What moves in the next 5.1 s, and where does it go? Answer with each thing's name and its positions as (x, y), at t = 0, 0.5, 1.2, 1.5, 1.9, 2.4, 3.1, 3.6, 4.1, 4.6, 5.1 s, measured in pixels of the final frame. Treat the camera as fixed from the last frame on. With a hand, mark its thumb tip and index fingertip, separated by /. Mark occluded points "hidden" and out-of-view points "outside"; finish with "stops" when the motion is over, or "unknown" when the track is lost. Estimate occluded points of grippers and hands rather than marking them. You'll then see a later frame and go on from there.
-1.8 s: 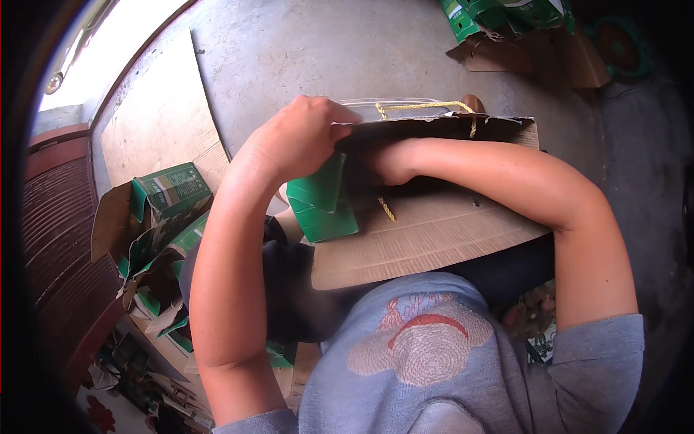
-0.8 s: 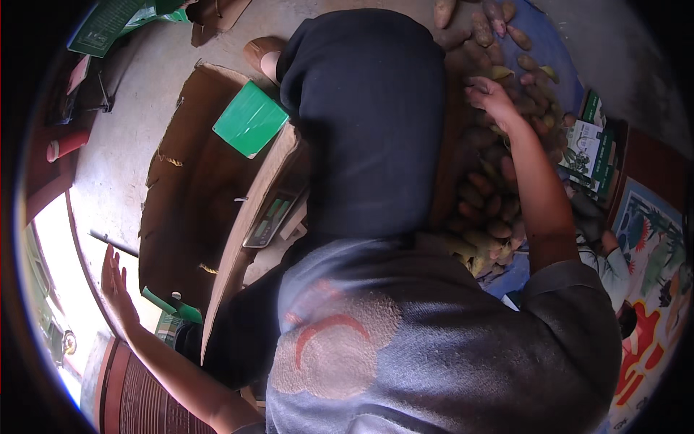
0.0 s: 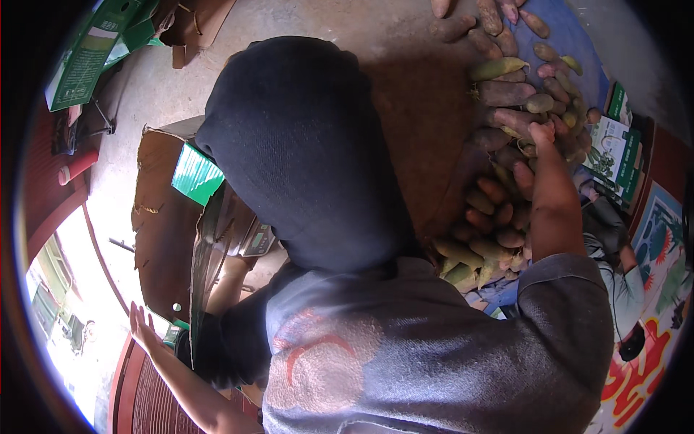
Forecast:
brown sweet potato: (511, 120) (503, 132) (488, 137) (510, 35) (59, 178) hidden hidden hidden hidden hidden hidden
left hand: (134, 309)/(132, 300) (137, 317)/(134, 307) (126, 320)/(123, 310) (110, 299)/(108, 282) (137, 296)/(126, 278) (147, 303)/(142, 290) (147, 290)/(142, 275) (145, 283)/(143, 267) (143, 280)/(137, 263) (122, 281)/(119, 263) (126, 288)/(122, 273)
right hand: (534, 122)/(552, 118) (510, 145)/(529, 127) (477, 153)/(497, 149) (490, 57)/(523, 41) unknown

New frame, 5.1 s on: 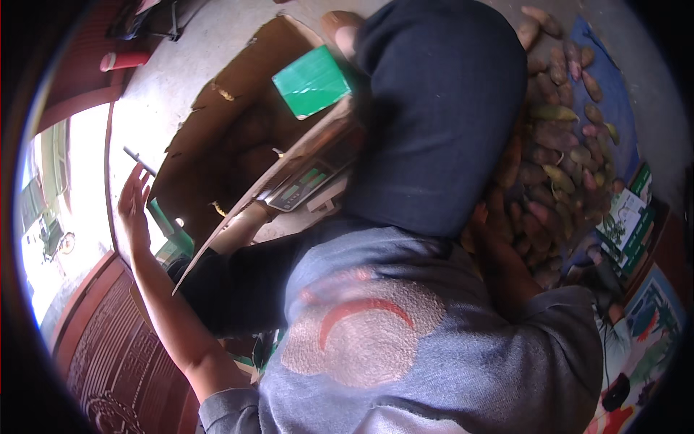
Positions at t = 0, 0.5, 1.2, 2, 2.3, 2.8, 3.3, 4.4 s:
large purple sweet potato: hidden hidden (150, 138) (267, 149) (277, 137) stops
left hand: (139, 174)/(141, 160) (133, 195)/(133, 179) (158, 180)/(161, 170) (157, 181)/(162, 173) (158, 179)/(162, 169) (142, 177)/(146, 163) (125, 180)/(134, 166) (126, 203)/(131, 195)
right hand: (457, 212)/(474, 189) (462, 109)/(482, 92) (178, 173)/(123, 112) (261, 142)/(267, 126) (206, 139)/(198, 133) (544, 17)/(539, 17) (511, 170)/(511, 161) (456, 252)/(457, 243)

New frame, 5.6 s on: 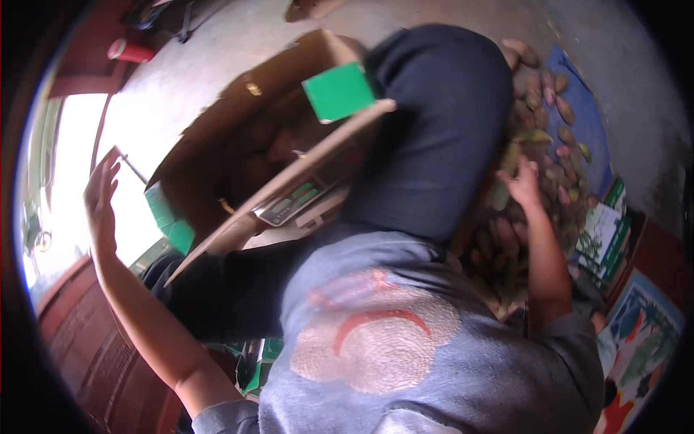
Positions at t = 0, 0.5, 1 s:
long green sweet potato: (530, 137) outside (286, 118)
left hand: (107, 166)/(112, 150) (162, 160)/(163, 143) (159, 170)/(162, 161)

